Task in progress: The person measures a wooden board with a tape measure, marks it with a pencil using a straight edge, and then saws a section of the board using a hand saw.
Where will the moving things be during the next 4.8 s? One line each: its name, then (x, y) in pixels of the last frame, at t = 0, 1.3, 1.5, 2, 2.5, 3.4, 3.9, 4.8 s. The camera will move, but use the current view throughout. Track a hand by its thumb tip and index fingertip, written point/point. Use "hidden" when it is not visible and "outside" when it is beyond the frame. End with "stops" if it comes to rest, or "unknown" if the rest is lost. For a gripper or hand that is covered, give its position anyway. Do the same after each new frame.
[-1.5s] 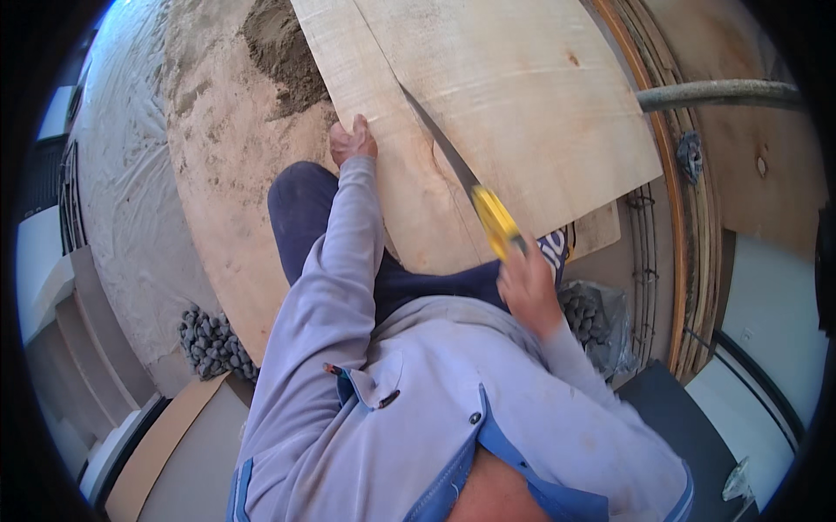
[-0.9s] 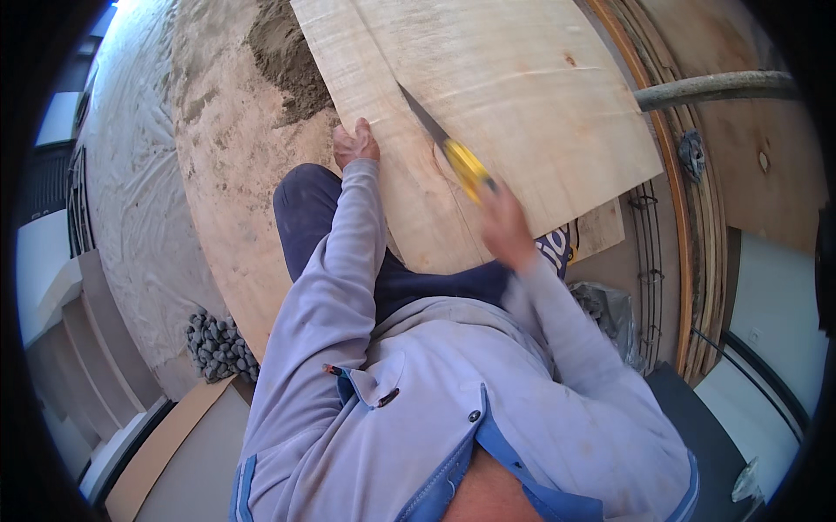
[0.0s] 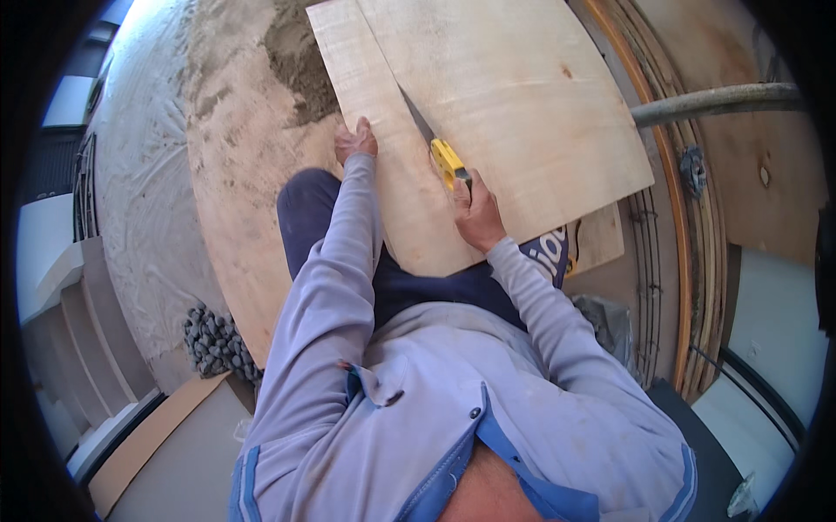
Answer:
hand saw with yellow handle: (435, 142) (443, 152) (456, 200) (435, 154) (438, 147) (441, 167) (435, 158) (486, 244)
large plywood sheet: (483, 115) (480, 116) (458, 114) (471, 112) (482, 114) (473, 118) (472, 117) (465, 115)
left hand: (365, 121)/(354, 131) (368, 133)/(352, 142) (360, 139)/(347, 147) (366, 139)/(351, 148) (370, 133)/(356, 143) (365, 130)/(350, 140) (365, 139)/(348, 150) (360, 152)/(351, 158)
right hand: (464, 183)/(466, 182) (478, 193)/(477, 195) (493, 235)/(491, 233) (477, 211)/(477, 208) (466, 190)/(469, 189) (475, 213)/(475, 208) (462, 197)/(462, 200) (516, 289)/(511, 279)

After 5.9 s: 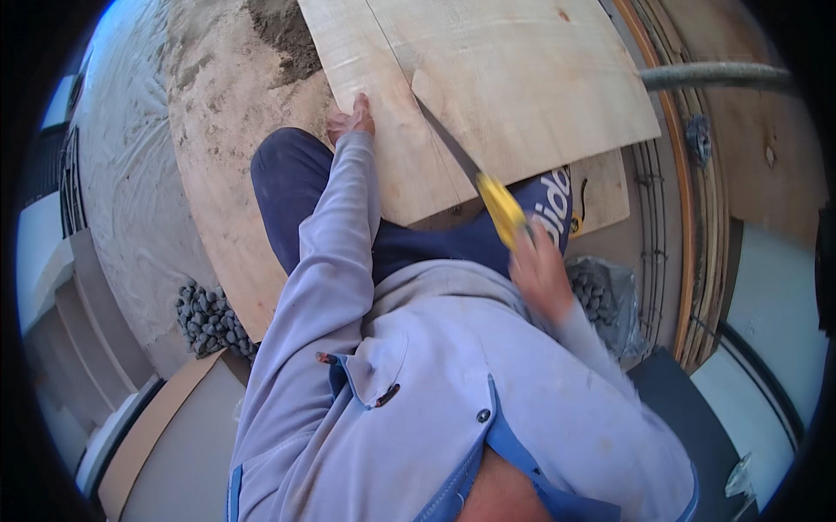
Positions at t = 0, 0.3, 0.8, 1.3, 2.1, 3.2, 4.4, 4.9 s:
hand saw with yellow handle: (479, 179) (460, 124) (463, 135) (528, 245) (501, 217) (484, 164) (504, 236) (465, 147)
large plywood sheet: (481, 73) (492, 71) (489, 70) (491, 71) (474, 59) (496, 64) (471, 59) (495, 54)
left hand: (368, 94)/(355, 106) (374, 88)/(357, 100) (373, 92)/(359, 99) (388, 122)/(368, 132) (373, 114)/(357, 130) (395, 107)/(374, 123) (361, 103)/(338, 125) (398, 120)/(365, 132)
right hand: (528, 237)/(523, 226) (490, 168)/(491, 168) (493, 179)/(490, 184) (565, 318)/(554, 304) (538, 273)/(535, 257) (523, 224)/(518, 222) (531, 277)/(527, 262) (489, 191)/(485, 191)

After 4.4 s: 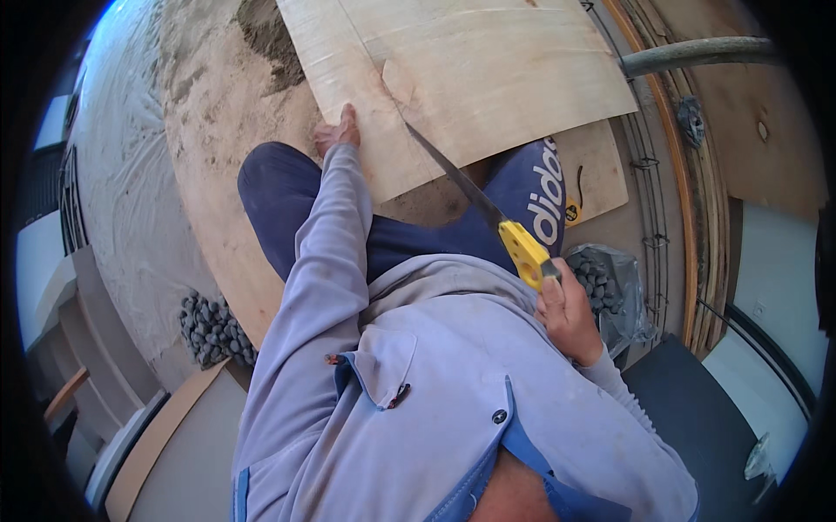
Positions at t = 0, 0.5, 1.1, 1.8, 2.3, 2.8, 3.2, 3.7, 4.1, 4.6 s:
hand saw with yellow handle: (499, 221) (454, 138) (462, 163) (463, 145) (482, 161) (467, 127) (460, 141) (482, 196) (459, 164) (489, 203)
large plywood sheet: (457, 57) (479, 49) (465, 41) (447, 8) (467, 9) outside outside (453, 4) (465, 23) (458, 23)
left hand: (353, 106)/(332, 129) (389, 120)/(359, 134) (377, 116)/(352, 128) (398, 121)/(364, 131) (391, 118)/(366, 133) (387, 102)/(357, 111) (387, 111)/(357, 119) (365, 117)/(341, 131) (372, 123)/(354, 128) (363, 119)/(352, 121)
right hand: (529, 259)/(524, 246) (481, 178)/(478, 180) (513, 215)/(509, 213) (514, 196)/(502, 183) (498, 205)/(495, 181) (498, 172)/(500, 152) (482, 174)/(482, 153) (536, 267)/(528, 257) (502, 221)/(496, 216) (535, 262)/(530, 248)

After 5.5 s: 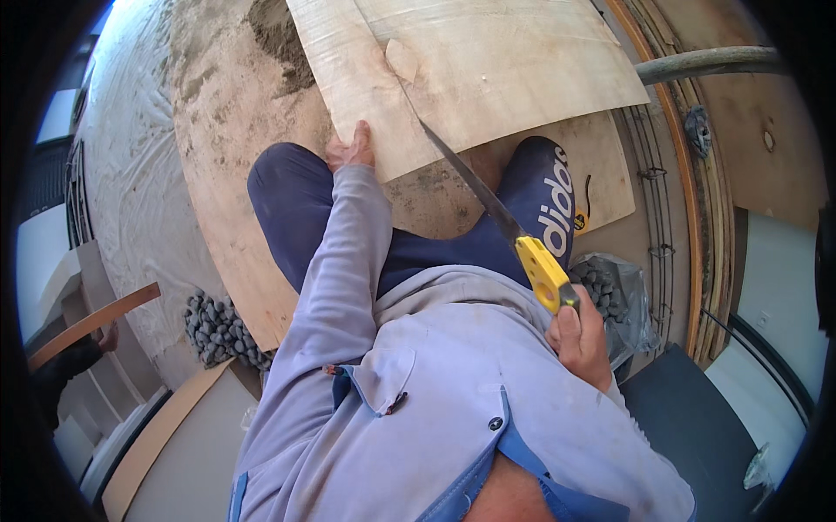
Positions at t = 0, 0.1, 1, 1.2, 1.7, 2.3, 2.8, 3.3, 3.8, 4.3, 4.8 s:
hand saw with yellow handle: (513, 234) (485, 193) (488, 193) (454, 159) (468, 148) (452, 151) (457, 149) (525, 229) (513, 230) (516, 235) (522, 226)
large plywood sheet: (468, 46) (464, 47) (463, 47) (464, 47) (446, 10) outside outside outside (465, 26) (459, 26) outside
left hand: (364, 123)/(355, 127) (366, 124)/(355, 128) (364, 125)/(355, 127) (359, 132)/(347, 137) (396, 119)/(365, 133) (392, 117)/(360, 127) (400, 116)/(370, 133) (379, 118)/(336, 141) (379, 125)/(367, 134) (372, 128)/(361, 133) (384, 118)/(367, 135)
right hand: (552, 298)/(544, 291) (533, 256)/(526, 248) (532, 257)/(525, 243) (496, 210)/(487, 206) (504, 195)/(492, 182) (489, 178)/(478, 181) (495, 175)/(483, 179) (580, 284)/(583, 260) (562, 296)/(547, 289) (568, 300)/(552, 303) (564, 295)/(550, 280)

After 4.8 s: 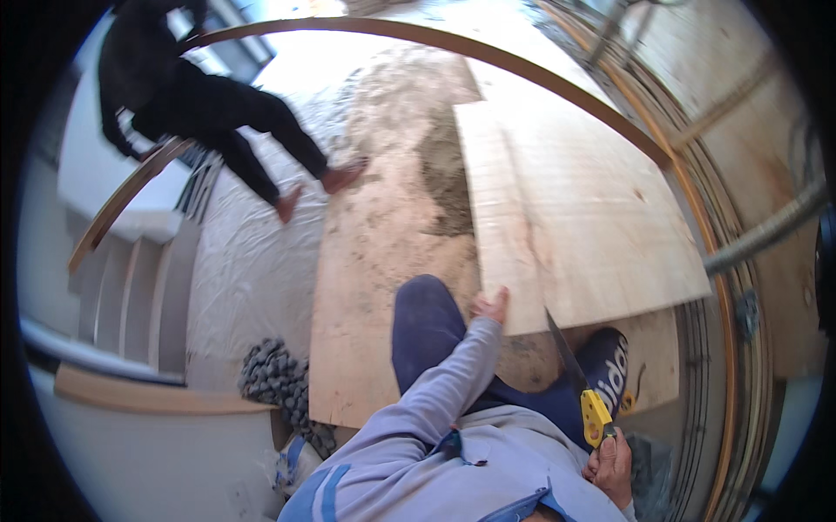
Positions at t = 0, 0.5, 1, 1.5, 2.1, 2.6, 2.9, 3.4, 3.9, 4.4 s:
hand saw with yellow handle: (585, 390) (580, 364) (586, 362) (577, 337) (580, 357) (576, 354) (564, 357) (567, 391) (676, 425) (617, 430)
large plywood sheet: (575, 189) (577, 189) (588, 235) (586, 239) (586, 242) (584, 235) (592, 196) stops
narrow plywood strip: hidden hidden hidden hidden hidden hidden (494, 253) (475, 231) (423, 236) (467, 201)
left hand: (508, 290)/(488, 297) (515, 299)/(505, 305) (520, 306)/(509, 299) (517, 301)/(505, 298) (516, 300)/(504, 298) (506, 296)/(493, 298) (501, 300)/(486, 306) (479, 291)/(461, 298) (457, 271)/(431, 291) (463, 216)/(472, 218)
right hand: (601, 442)/(593, 432) (601, 409)/(594, 407) (600, 417)/(592, 415) (601, 386)/(588, 388) (605, 413)/(594, 417) (597, 398)/(586, 401) (581, 407)/(580, 399) (587, 441)/(585, 433) (671, 486)/(674, 470) (572, 470)/(585, 463)

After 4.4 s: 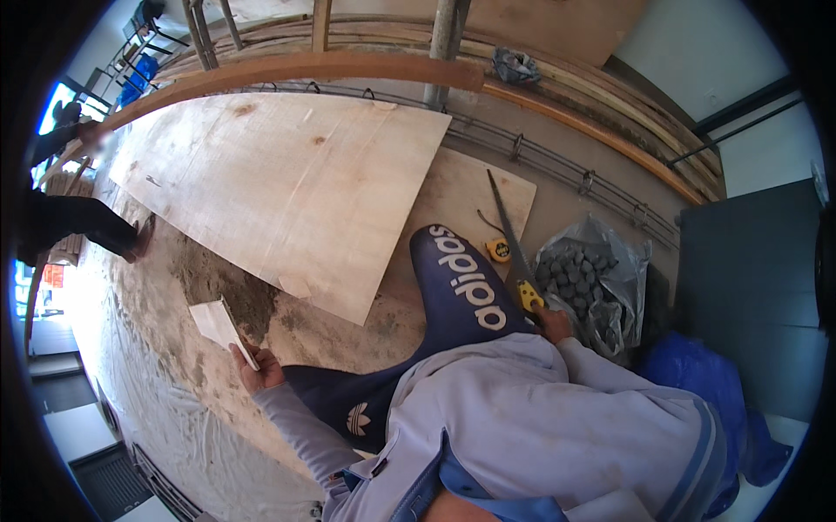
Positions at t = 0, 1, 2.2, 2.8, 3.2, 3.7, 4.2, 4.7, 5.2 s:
hand saw with yellow handle: (519, 268) (460, 230) (490, 241) (512, 267) (535, 305) (544, 324) (552, 344) hidden hidden
large plywood sheet: (287, 176) (287, 176) (289, 191) (270, 225) (277, 225) (259, 220) (261, 225) (268, 211) (261, 220)
narrow plywood strip: (222, 329) (509, 51) (577, 168) stops
long reddish-brown wooden plank: (281, 65) (281, 65) (281, 65) (281, 65) (281, 65) (309, 139) (350, 97) (360, 97) (360, 95)
left hand: (230, 346)/(235, 337) (491, 278)/(488, 244) (310, 292)/(320, 291) (281, 343)/(287, 345) (293, 333)/(292, 338) (299, 335)/(294, 341) (296, 349)/(284, 352) (300, 343)/(272, 335) (296, 359)/(268, 353)
right hand: (536, 323)/(536, 308) (559, 253)/(537, 238) (501, 270)/(500, 262) (521, 286)/(528, 283) (550, 320)/(554, 320) (495, 236)/(487, 195) (527, 156)/(518, 124) (538, 163)/(526, 127) (535, 156)/(524, 137)

